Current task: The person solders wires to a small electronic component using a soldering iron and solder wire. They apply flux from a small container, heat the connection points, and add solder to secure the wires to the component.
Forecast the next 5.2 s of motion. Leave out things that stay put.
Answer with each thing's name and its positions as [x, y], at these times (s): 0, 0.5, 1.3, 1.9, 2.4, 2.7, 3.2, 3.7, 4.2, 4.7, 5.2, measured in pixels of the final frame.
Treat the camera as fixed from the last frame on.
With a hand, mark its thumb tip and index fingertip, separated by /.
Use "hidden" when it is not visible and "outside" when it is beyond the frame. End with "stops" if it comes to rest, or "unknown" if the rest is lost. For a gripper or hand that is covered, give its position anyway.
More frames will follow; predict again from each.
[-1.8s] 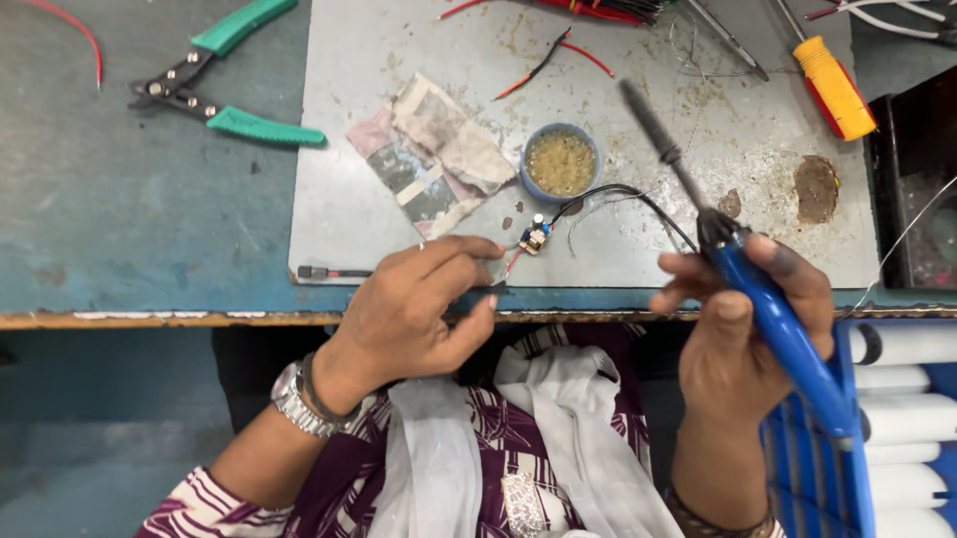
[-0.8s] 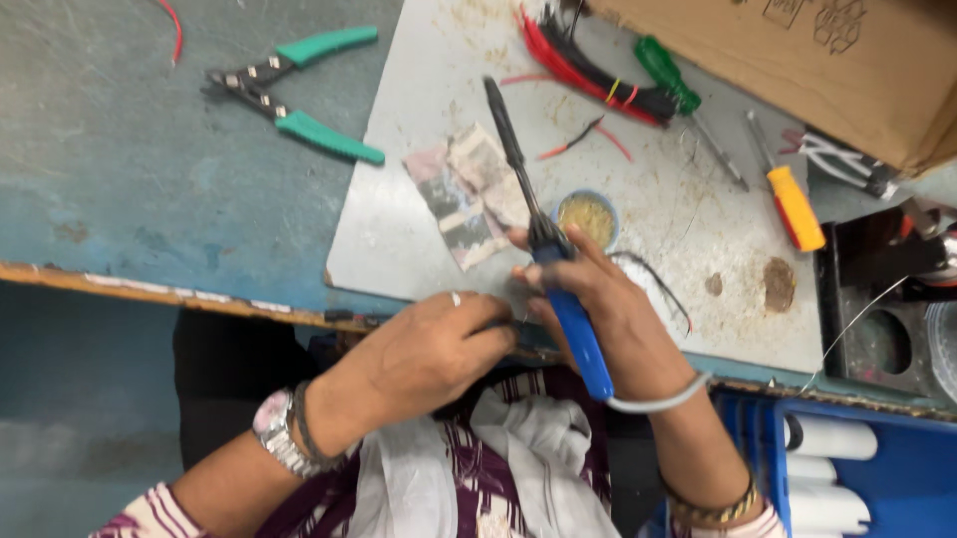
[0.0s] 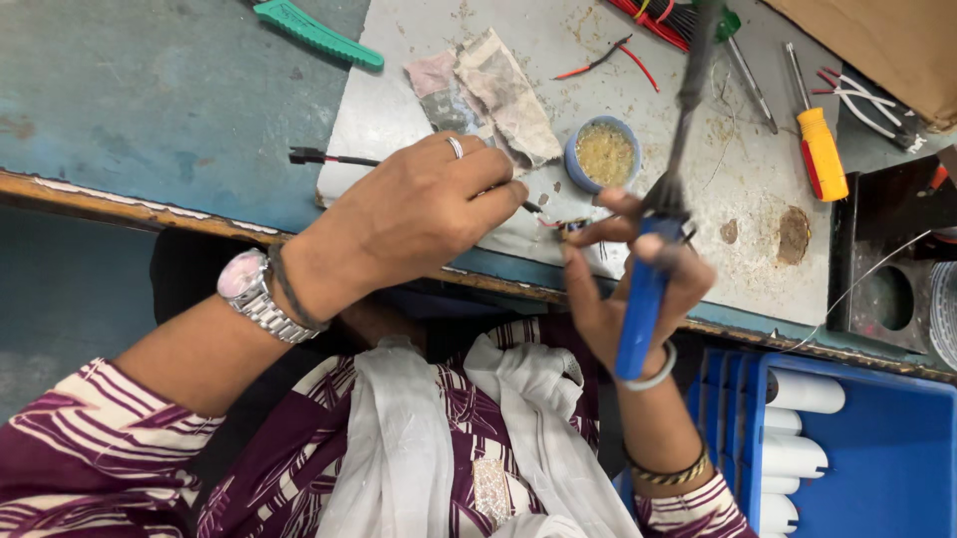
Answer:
blue soldering iron: [665, 221] [618, 235] [618, 229] [617, 230] [626, 234] [619, 234] [604, 238] [584, 248] [613, 232] [626, 226] [626, 225]
small circuit board with attached wires and black connector: [571, 230] [569, 236] [569, 236] [570, 249] [570, 244] [564, 260] [557, 249] [548, 251] [565, 253] [571, 255] [572, 257]
left hand: [485, 213]/[508, 191] [499, 233]/[509, 216] [496, 246]/[505, 232] [504, 251]/[499, 238] [530, 257]/[517, 239] [529, 282]/[520, 268] [509, 281]/[499, 261] [496, 277]/[500, 261] [509, 276]/[506, 257] [511, 278]/[512, 263] [510, 282]/[515, 269]
right hand: [568, 248]/[647, 241] [552, 269]/[601, 260] [554, 269]/[596, 250] [557, 268]/[597, 254] [558, 270]/[611, 254] [552, 268]/[606, 252] [542, 266]/[588, 257] [538, 263]/[569, 265] [542, 278]/[600, 254] [543, 284]/[610, 247] [547, 282]/[611, 247]

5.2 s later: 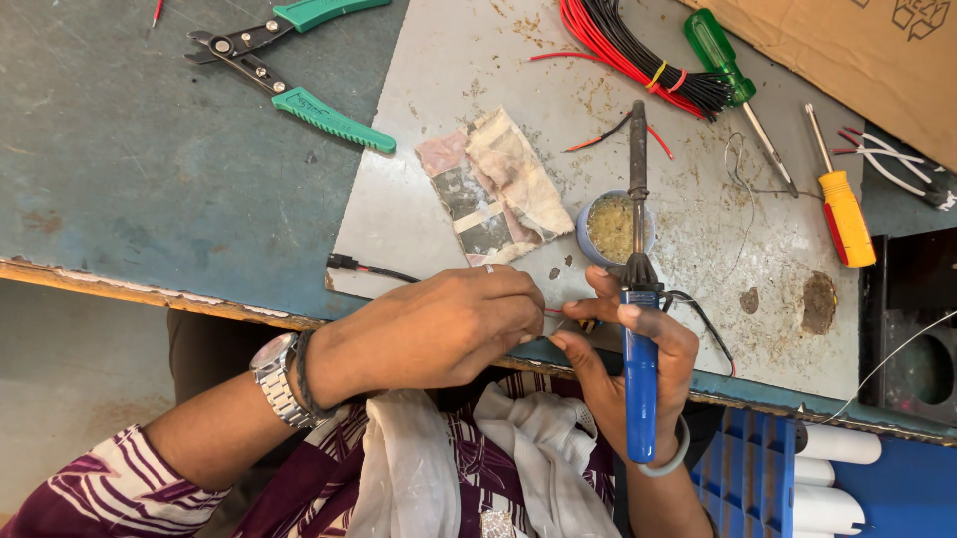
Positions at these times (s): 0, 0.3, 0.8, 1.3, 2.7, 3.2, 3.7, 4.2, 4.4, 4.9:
blue soldering iron: [640, 287] [631, 294] [599, 326] [619, 323] [592, 271] [597, 266] [645, 269] [652, 285] [661, 291] [650, 286]
small circuit board with attached wires and black connector: [585, 320] [576, 315] [558, 315] [568, 320] [557, 299] [566, 299] [598, 305] [599, 308] [599, 311] [594, 305]
left hand: [520, 346]/[526, 332] [519, 348]/[515, 328] [507, 349]/[511, 327] [503, 369]/[519, 332] [517, 351]/[515, 326] [524, 351]/[529, 320] [535, 334]/[525, 318] [538, 335]/[524, 323] [537, 336]/[522, 324] [533, 341]/[522, 326]
right hand: [559, 340]/[625, 311] [574, 332]/[618, 317] [558, 341]/[580, 347] [567, 341]/[598, 345] [561, 311]/[579, 299] [568, 304]/[584, 291] [599, 312]/[623, 291] [620, 317]/[638, 303] [609, 325]/[646, 314] [589, 314]/[633, 304]

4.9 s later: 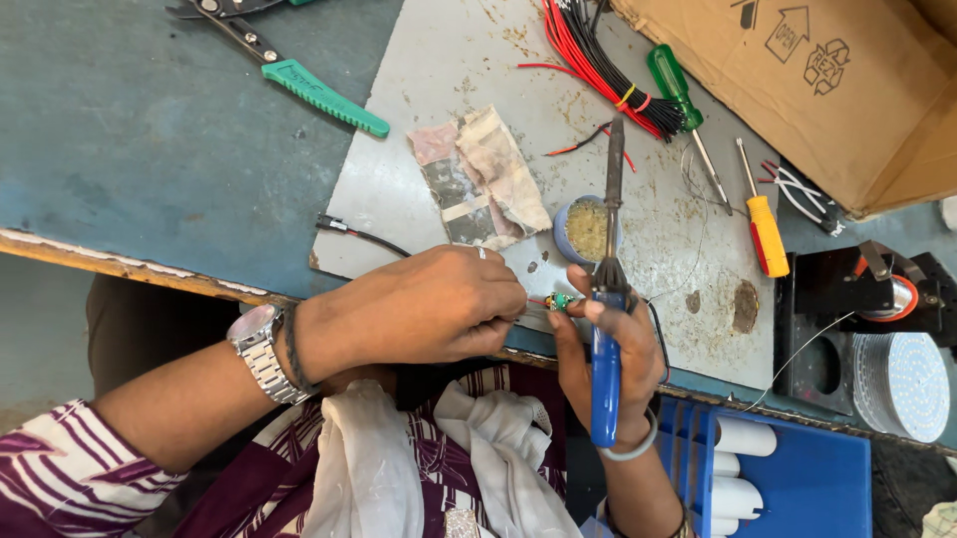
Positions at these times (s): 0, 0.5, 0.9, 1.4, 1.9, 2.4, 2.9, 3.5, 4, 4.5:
blue soldering iron: [609, 287] [596, 276] [584, 275] [581, 275] [589, 268] [574, 275] [571, 263] [570, 258] stops
small circuit board with attached wires and black connector: [559, 302] [550, 302] [545, 305] [546, 304] [546, 302] [528, 300] [531, 301] [534, 301] stops
left hand: [501, 334]/[492, 320] [487, 351]/[494, 325] [482, 359]/[499, 319] [488, 337]/[483, 317] [484, 333]/[485, 313] [495, 328]/[489, 302] [502, 315]/[497, 296] [499, 318]/[499, 292] [492, 315]/[487, 296] [489, 321]/[484, 301]
right hand: [552, 312]/[595, 302] [541, 311]/[585, 293] [533, 310]/[575, 289] [531, 312]/[569, 288] [532, 308]/[580, 290] [516, 322]/[572, 301] [518, 308]/[567, 292] stops

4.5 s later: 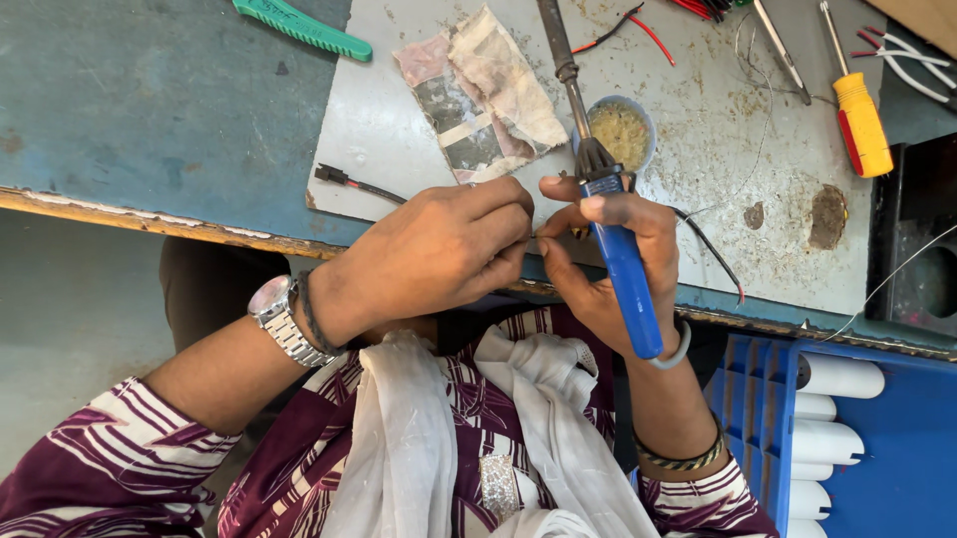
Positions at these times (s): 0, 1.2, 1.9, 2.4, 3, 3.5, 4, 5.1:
blue soldering iron: [598, 175] [605, 209] [608, 216] [602, 218] [604, 216] [608, 212] [611, 210] [608, 219]
left hand: [517, 257]/[509, 235] [511, 271]/[501, 252] [511, 301]/[510, 275] [509, 281]/[503, 253] [513, 276]/[508, 254] [512, 277]/[505, 254] [512, 268]/[508, 245] [511, 264]/[509, 242]
right hand: [545, 242]/[598, 207] [547, 246]/[590, 226] [558, 247]/[592, 232] [552, 251]/[588, 234] [557, 250]/[589, 232] [560, 249]/[592, 230] [560, 250]/[595, 227] [551, 259]/[597, 237]

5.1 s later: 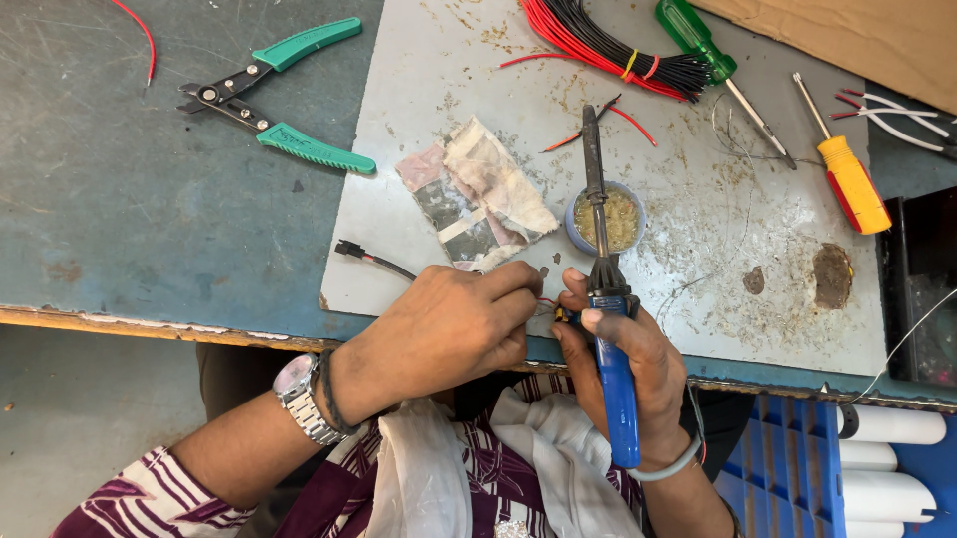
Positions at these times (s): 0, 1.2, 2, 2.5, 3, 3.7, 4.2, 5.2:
blue soldering iron: [607, 288] [850, 308] [639, 279] [638, 280] [633, 286] [869, 303] outside [930, 443]
left hand: [517, 335]/[514, 314] [529, 336]/[529, 314] [530, 347]/[529, 318] [534, 338]/[538, 311] [527, 340]/[526, 314] [529, 335]/[528, 311] [525, 358]/[511, 332] [532, 347]/[522, 323]
right hand: [556, 327]/[596, 309] [851, 370]/[894, 317] [590, 314]/[620, 296] [587, 317]/[619, 299] [582, 318]/[612, 302] [859, 377]/[899, 316] outside outside

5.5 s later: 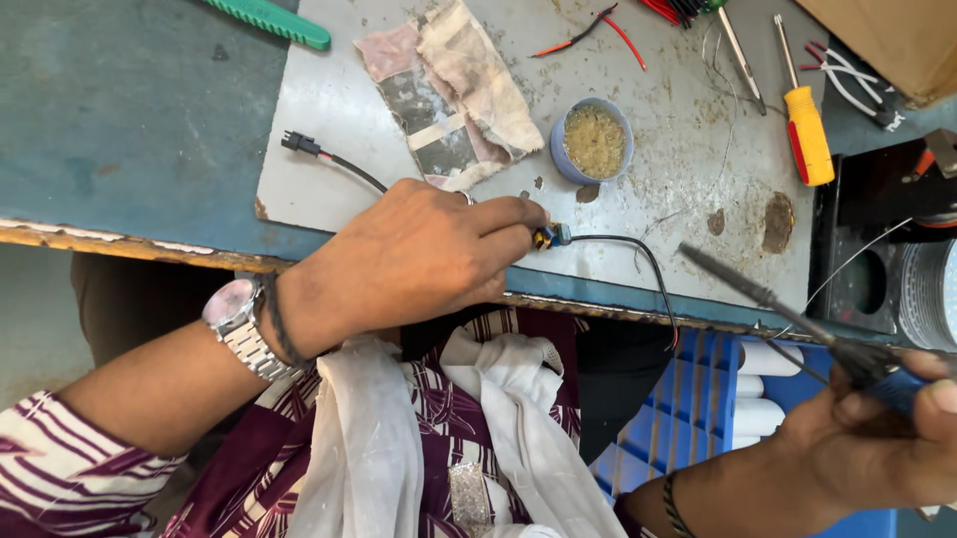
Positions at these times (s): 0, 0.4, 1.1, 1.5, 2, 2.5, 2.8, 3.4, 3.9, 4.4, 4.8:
blue soldering iron: [875, 369] [826, 259] [611, 194] [614, 207] [605, 213] [600, 215] stops
left hand: [499, 267]/[501, 238] [499, 252]/[515, 217] [502, 260]/[512, 228] [502, 276]/[511, 236] [495, 267]/[506, 237] [495, 274]/[502, 240] [495, 274]/[501, 239] [496, 275]/[503, 238] [498, 276]/[500, 240] [498, 276]/[503, 237] [497, 263]/[493, 239]
right hand: [943, 401]/[893, 396] [819, 324]/[851, 272] [548, 232]/[587, 218] [547, 243]/[589, 229] [540, 246]/[583, 233] stops

